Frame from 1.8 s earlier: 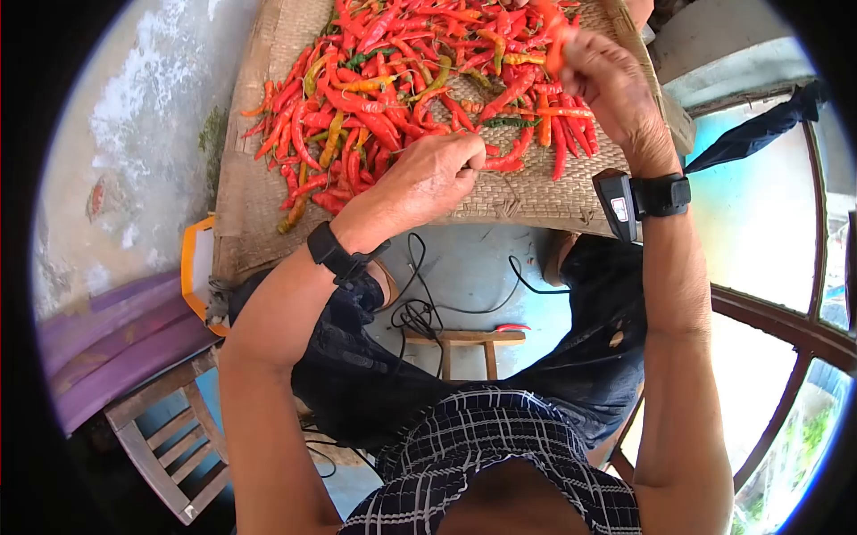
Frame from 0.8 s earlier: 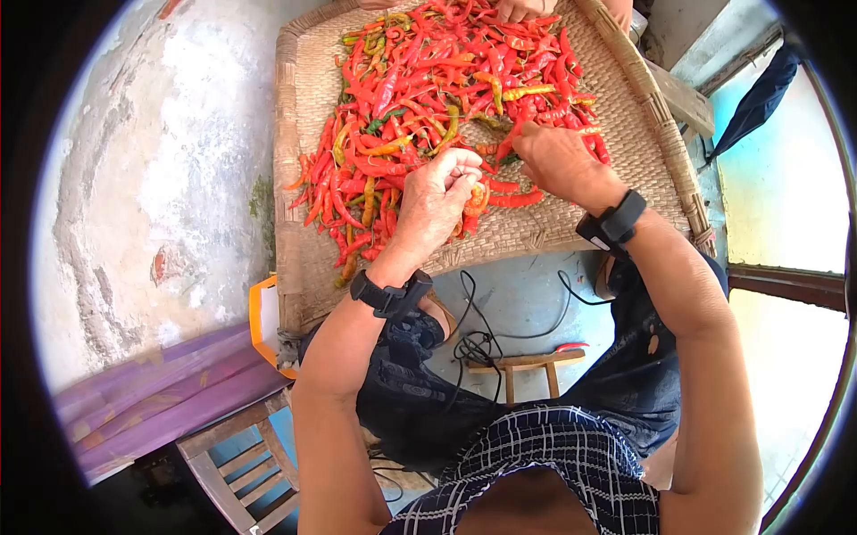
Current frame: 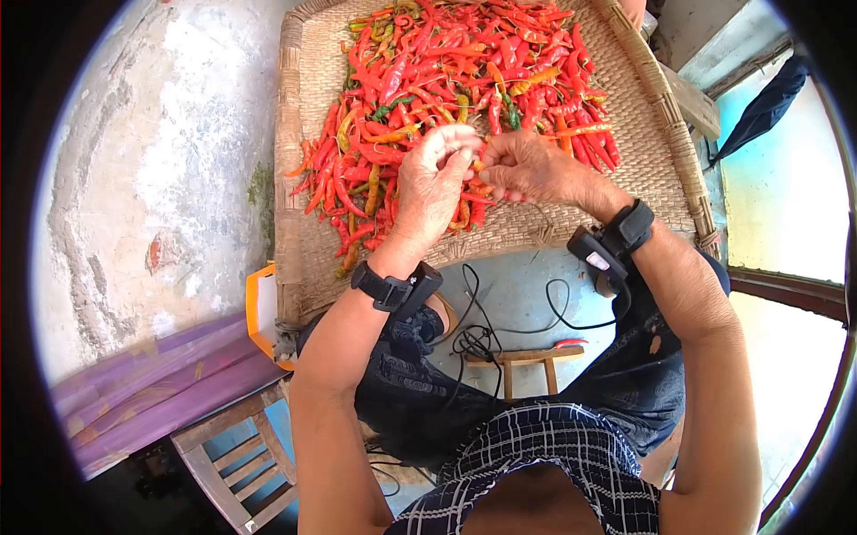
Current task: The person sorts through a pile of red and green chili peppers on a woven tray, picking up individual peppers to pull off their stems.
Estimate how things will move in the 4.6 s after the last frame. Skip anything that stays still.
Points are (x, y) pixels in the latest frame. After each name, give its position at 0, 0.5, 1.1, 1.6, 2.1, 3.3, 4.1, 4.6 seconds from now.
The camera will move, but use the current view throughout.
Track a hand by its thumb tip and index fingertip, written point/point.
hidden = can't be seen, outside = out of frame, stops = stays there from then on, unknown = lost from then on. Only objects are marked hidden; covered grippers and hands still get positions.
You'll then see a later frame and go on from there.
dark green chili pepper: (500, 144) (500, 144) (500, 144) (500, 144) (500, 144) (495, 153) (547, 49) (547, 49)
left hand: (468, 148)/(471, 131) (476, 158)/(475, 147) (476, 162)/(478, 155) (479, 166)/(482, 160) (484, 170)/(486, 165) (504, 180)/(495, 165) (505, 201)/(503, 184) (508, 222)/(509, 212)
right hand: (481, 171)/(487, 172) (507, 148)/(517, 137) (545, 106)/(540, 104) (526, 107)/(520, 98) (553, 99)/(553, 87) (509, 176)/(509, 173) (542, 122)/(541, 105) (547, 163)/(545, 152)

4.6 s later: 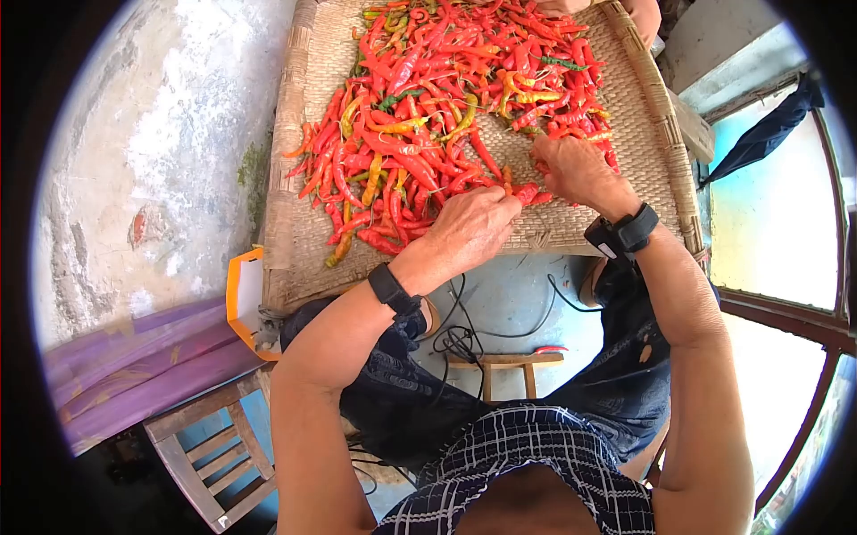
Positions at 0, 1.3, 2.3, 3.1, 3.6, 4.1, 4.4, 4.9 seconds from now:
slender red chili pepper: (537, 198) (537, 198) (512, 186) hidden hidden hidden hidden hidden
left hand: (508, 224)/(510, 214) (475, 166)/(473, 164) (479, 168)/(477, 163) (482, 175)/(482, 168) (488, 182)/(489, 176) (494, 194)/(494, 186) (494, 192)/(495, 180) (490, 168)/(489, 147)
right hand: (549, 170)/(548, 159) (585, 115)/(587, 103) (580, 115)/(583, 97) (534, 178)/(537, 173) (549, 110)/(553, 92) (528, 144)/(535, 134) (534, 149)/(538, 146) (512, 193)/(513, 184)

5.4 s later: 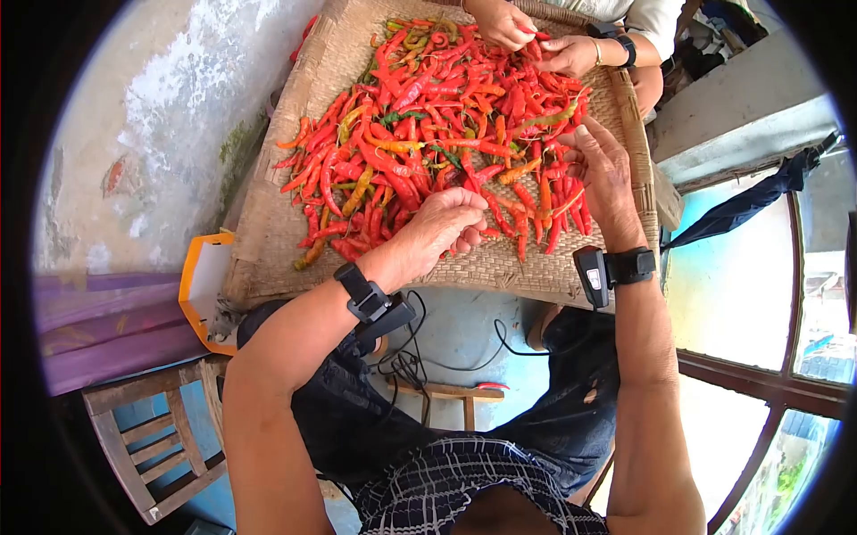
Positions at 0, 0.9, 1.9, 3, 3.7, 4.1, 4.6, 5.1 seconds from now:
curved yellow-green chili pepper: (552, 118) (531, 119) hidden hidden hidden hidden hidden hidden
left hand: (481, 210)/(483, 208) (490, 249)/(500, 249) (488, 269)/(493, 267) stops
right hand: (572, 134)/(566, 132) (531, 196)/(543, 204) (553, 166)/(543, 145) (531, 212)/(537, 202) (535, 184)/(536, 165) (507, 201)/(512, 194) (520, 219)/(527, 205) (546, 204)/(547, 190)

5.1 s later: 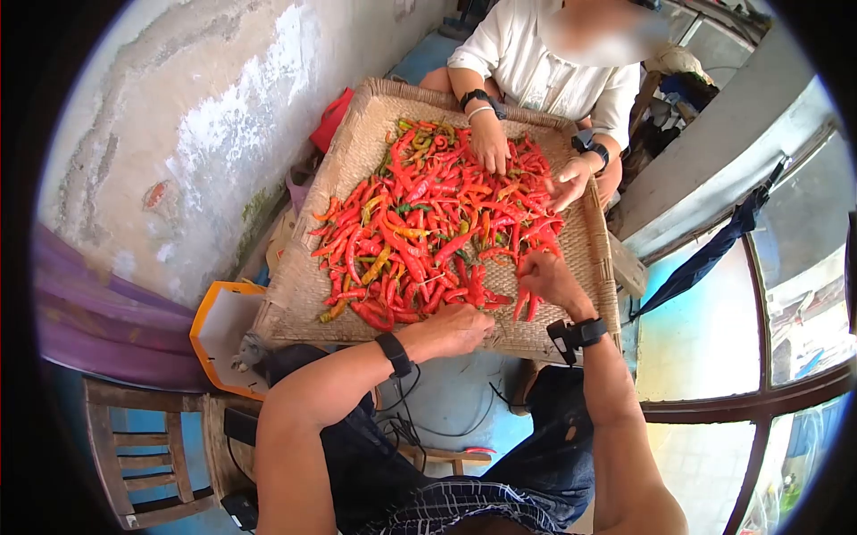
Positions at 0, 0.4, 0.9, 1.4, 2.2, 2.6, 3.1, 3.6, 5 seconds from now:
left hand: (480, 332)/(483, 332) (483, 296)/(488, 283) (514, 265)/(515, 264) (542, 275)/(532, 274) (471, 269)/(479, 271) (480, 286)/(485, 281) (491, 268)/(489, 246) (501, 229)/(494, 212) (515, 231)/(509, 216)
right hand: (524, 278)/(524, 267) (529, 280)/(527, 244) (499, 297)/(501, 279) (539, 258)/(537, 262) (570, 257)/(570, 249) (569, 258)/(569, 251) (560, 260)/(561, 253) (557, 268)/(558, 258) (558, 269)/(556, 260)

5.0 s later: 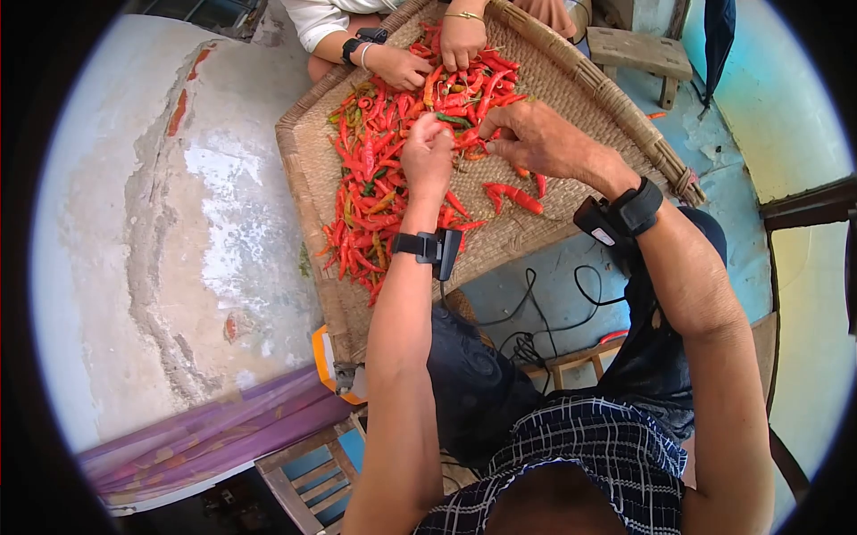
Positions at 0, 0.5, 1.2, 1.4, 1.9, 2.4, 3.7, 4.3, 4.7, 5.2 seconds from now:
plump red chili pepper: (518, 197) (522, 204) (504, 175) (425, 128) hidden hidden hidden hidden hidden hidden
tapered red chili pepper: hidden hidden hidden hidden hidden hidden hidden (508, 169) (447, 111) hidden
left hand: (450, 130)/(440, 118) (499, 202)/(493, 189) (481, 180)/(476, 179) (427, 135)/(405, 126) (466, 187)/(456, 168) (451, 156)/(452, 152) (455, 136)/(452, 130) (490, 176)/(483, 167) (452, 126)/(436, 119) (491, 160)/(479, 145)
right hand: (492, 143)/(489, 133) (494, 148)/(492, 139) (497, 160)/(493, 147) (495, 160)/(492, 145) (498, 157)/(493, 146) (500, 154)/(499, 145) (507, 138)/(511, 129) (510, 130)/(513, 121) stops

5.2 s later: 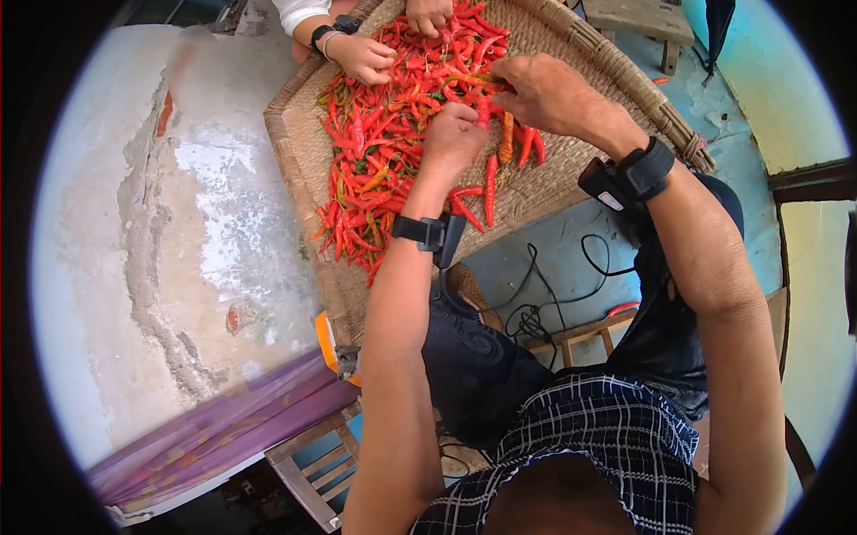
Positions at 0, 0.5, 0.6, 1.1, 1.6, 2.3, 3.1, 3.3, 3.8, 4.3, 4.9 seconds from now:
long red chili pepper: (490, 190) (490, 190) (490, 190) (489, 121) (492, 135) hidden hidden hidden hidden hidden hidden
orange chili pepper: (506, 138) (502, 136) (498, 128) (507, 133) (507, 133) (507, 133) (507, 133) (507, 133) (507, 133) (507, 133) (455, 110)
left hand: (485, 128)/(472, 114) (512, 150)/(491, 150) (507, 139)/(489, 140) (532, 156)/(517, 156) (476, 110)/(467, 117) (436, 156)/(441, 136) (436, 123)/(430, 110) (444, 153)/(434, 139) (459, 162)/(450, 155) (456, 183)/(453, 172) (462, 113)/(470, 106)
right hand: (497, 96)/(506, 86) (491, 100)/(502, 87) (491, 100)/(502, 86) (494, 98)/(505, 88) (498, 98)/(506, 88) (498, 100)/(505, 88) (492, 103)/(500, 90) (491, 105)/(499, 92) (496, 111)/(499, 100) (492, 112)/(499, 100) (476, 132)/(479, 130)

